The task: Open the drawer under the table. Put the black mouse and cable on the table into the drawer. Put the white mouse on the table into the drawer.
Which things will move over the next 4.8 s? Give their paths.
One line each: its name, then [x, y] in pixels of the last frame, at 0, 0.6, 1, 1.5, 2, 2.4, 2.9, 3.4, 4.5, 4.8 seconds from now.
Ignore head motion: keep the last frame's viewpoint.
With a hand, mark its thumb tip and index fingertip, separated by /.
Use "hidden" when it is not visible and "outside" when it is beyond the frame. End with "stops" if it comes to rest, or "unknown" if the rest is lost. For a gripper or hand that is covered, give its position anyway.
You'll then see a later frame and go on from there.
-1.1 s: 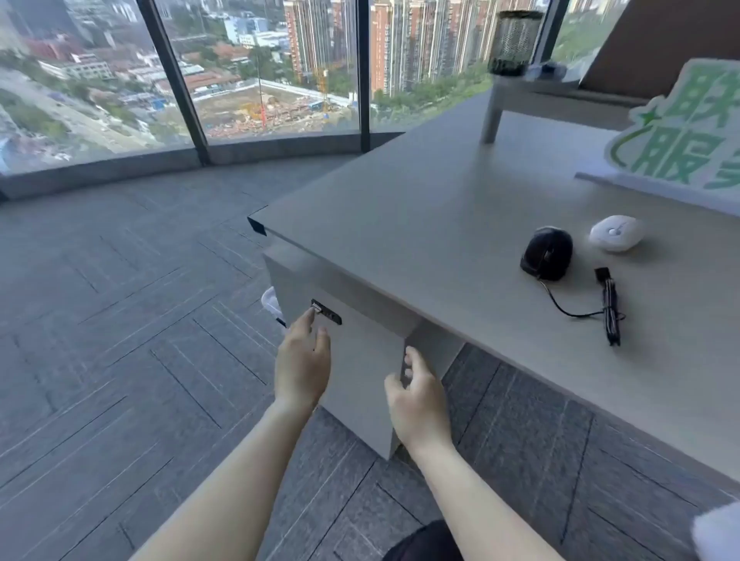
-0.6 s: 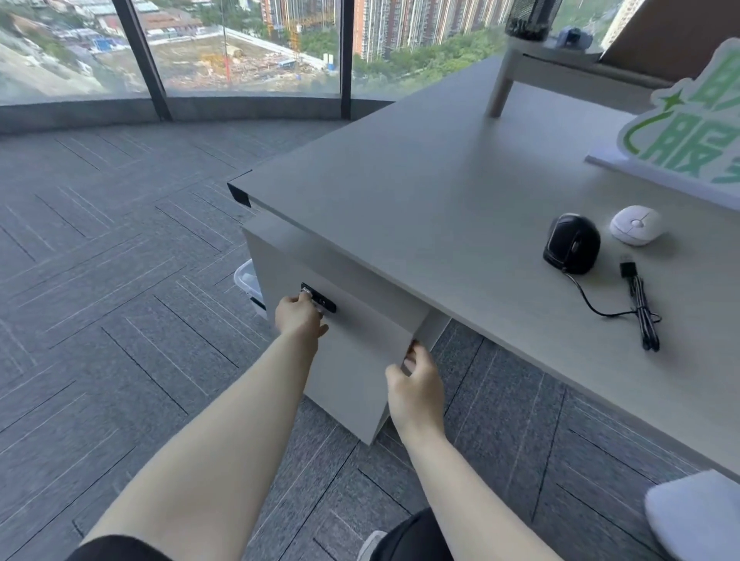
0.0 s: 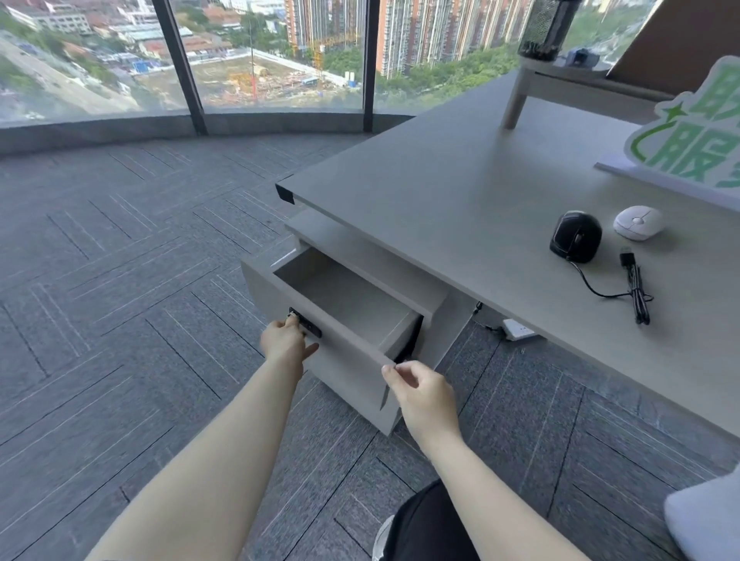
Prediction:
gray cabinet drawer: [335, 312] [281, 376] [287, 366] stops
black wired mouse: [576, 236] [576, 236] [576, 236] [576, 236] [604, 232] [653, 151] [351, 99] [258, 326] [267, 353] [267, 353]
black wired mouse: hidden hidden hidden outside outside outside [677, 179] [309, 328] hidden hidden
left hand: [293, 319]/[295, 323] [166, 422]/[180, 421] [143, 403]/[135, 386] [597, 269]/[579, 235] [605, 249]/[588, 223] [648, 166]/[616, 148] [356, 124]/[327, 93] [268, 337]/[242, 308] [586, 239]/[579, 221] [672, 243]/[648, 196]
right hand: [386, 366]/[388, 379] [241, 546]/[279, 538] [308, 474]/[313, 486] outside outside outside [539, 203]/[551, 128] [294, 337]/[305, 312] [727, 245]/[709, 225] outside

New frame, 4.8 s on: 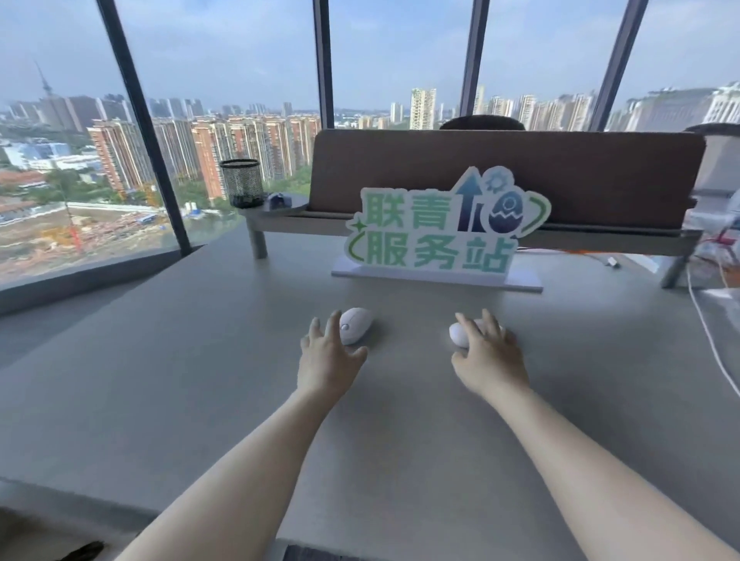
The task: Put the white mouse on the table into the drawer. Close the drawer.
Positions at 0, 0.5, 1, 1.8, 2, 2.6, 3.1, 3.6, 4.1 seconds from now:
gray cabinet drawer: [52, 538] [52, 538] [52, 538] [52, 538] [52, 538] [52, 538] outside outside [79, 543]
white wireless mouse: [354, 325] [355, 331] [2, 460] hidden hidden outside stops
flat white wireless mouse: [468, 333] [464, 347] [126, 455] outside outside outside outside outside hidden
left hand: [362, 348]/[337, 311] [363, 342]/[354, 320] [30, 473]/[4, 441] outside outside outside outside outside outside
right hand: [463, 352]/[461, 315] [443, 356]/[465, 338] [87, 472]/[115, 424] outside outside outside outside outside outside/[176, 533]

